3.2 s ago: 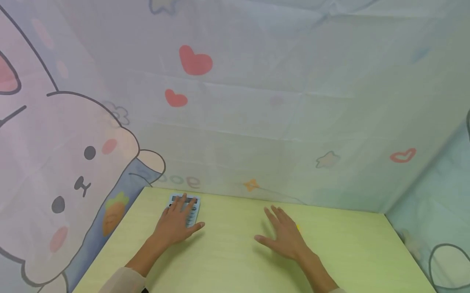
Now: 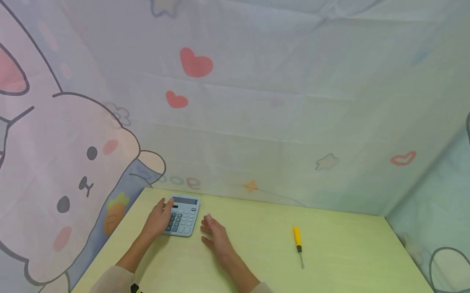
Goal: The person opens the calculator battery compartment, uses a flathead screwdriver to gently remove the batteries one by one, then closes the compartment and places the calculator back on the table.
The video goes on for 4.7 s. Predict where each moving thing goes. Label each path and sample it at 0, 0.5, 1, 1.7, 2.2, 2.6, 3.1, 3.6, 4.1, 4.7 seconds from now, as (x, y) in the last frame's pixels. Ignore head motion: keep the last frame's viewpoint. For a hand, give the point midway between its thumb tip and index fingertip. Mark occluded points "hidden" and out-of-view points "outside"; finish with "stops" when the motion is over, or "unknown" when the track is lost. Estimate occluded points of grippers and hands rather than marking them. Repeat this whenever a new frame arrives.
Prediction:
light blue calculator: (181, 216) (181, 216) (182, 217) (185, 217) (194, 220) (204, 220) (218, 220) (233, 223) (244, 222) (249, 219)
left hand: (170, 195) (169, 196) (170, 198) (175, 199) (182, 200) (191, 199) (205, 201) (218, 204) (227, 203) (232, 201)
right hand: (206, 213) (200, 215) (196, 215) (202, 215) (206, 215) (215, 215) (230, 215) (244, 216) (255, 215) (260, 212)

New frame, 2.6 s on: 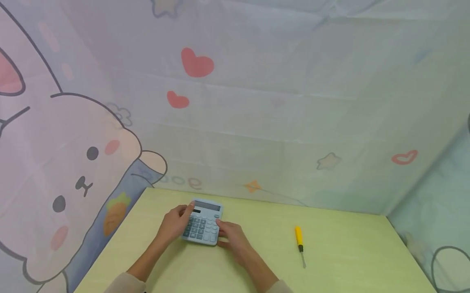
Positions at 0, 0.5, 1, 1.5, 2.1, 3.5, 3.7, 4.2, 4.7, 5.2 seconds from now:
light blue calculator: (203, 222) (218, 223) (233, 226) (244, 225) (249, 223) (251, 217) stops
left hand: (191, 201) (205, 203) (218, 206) (228, 206) (232, 205) (234, 198) stops
right hand: (215, 218) (230, 218) (244, 220) (255, 219) (261, 216) (263, 211) (263, 211) (265, 210) (266, 207) (268, 207)

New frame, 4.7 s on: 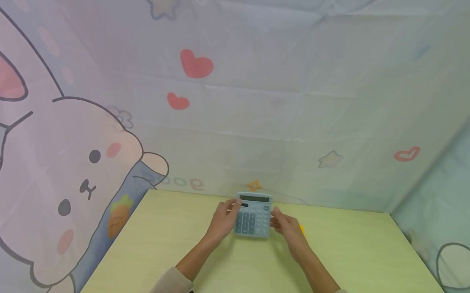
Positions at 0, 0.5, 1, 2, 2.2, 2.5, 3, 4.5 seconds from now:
light blue calculator: (253, 215) (254, 215) (254, 215) (253, 214) (253, 214) (254, 214) (253, 216) (252, 226)
left hand: (238, 197) (238, 197) (237, 200) (234, 201) (234, 203) (235, 205) (235, 208) (236, 218)
right hand: (268, 207) (270, 206) (271, 206) (266, 210) (266, 211) (266, 212) (266, 214) (266, 221)

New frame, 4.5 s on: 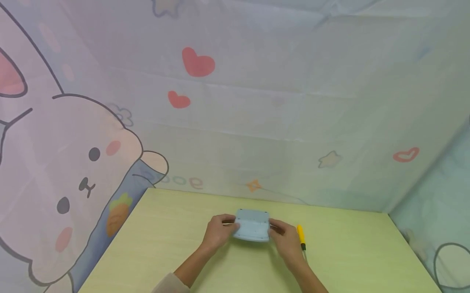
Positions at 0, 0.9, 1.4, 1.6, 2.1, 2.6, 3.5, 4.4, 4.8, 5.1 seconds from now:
light blue battery cover: (252, 223) (251, 232) stops
left hand: (236, 217) (235, 223) (236, 225) (235, 225) (235, 225) (235, 223) (247, 227) stops
right hand: (266, 220) (265, 226) (265, 228) (265, 228) (265, 228) (264, 227) (251, 227) stops

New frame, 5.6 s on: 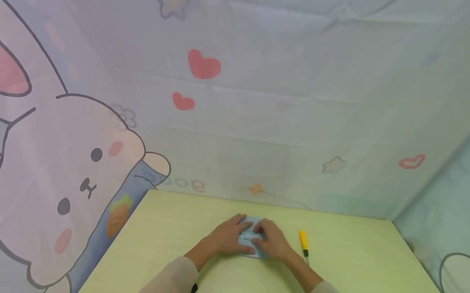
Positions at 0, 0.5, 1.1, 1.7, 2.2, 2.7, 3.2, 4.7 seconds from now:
light blue battery cover: (252, 236) (252, 235) (252, 234) (256, 233) (262, 232) (269, 229) (277, 230) (281, 243)
right hand: (251, 229) (251, 228) (251, 228) (253, 227) (259, 226) (266, 222) (273, 225) (277, 238)

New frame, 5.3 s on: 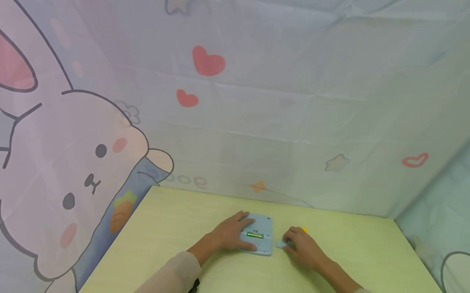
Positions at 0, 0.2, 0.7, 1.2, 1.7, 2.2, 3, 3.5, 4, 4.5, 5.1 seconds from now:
right hand: (279, 238) (279, 238) (279, 238) (277, 237) (270, 234) (266, 231) (259, 234) (262, 233) (274, 229) (285, 226) (291, 227)

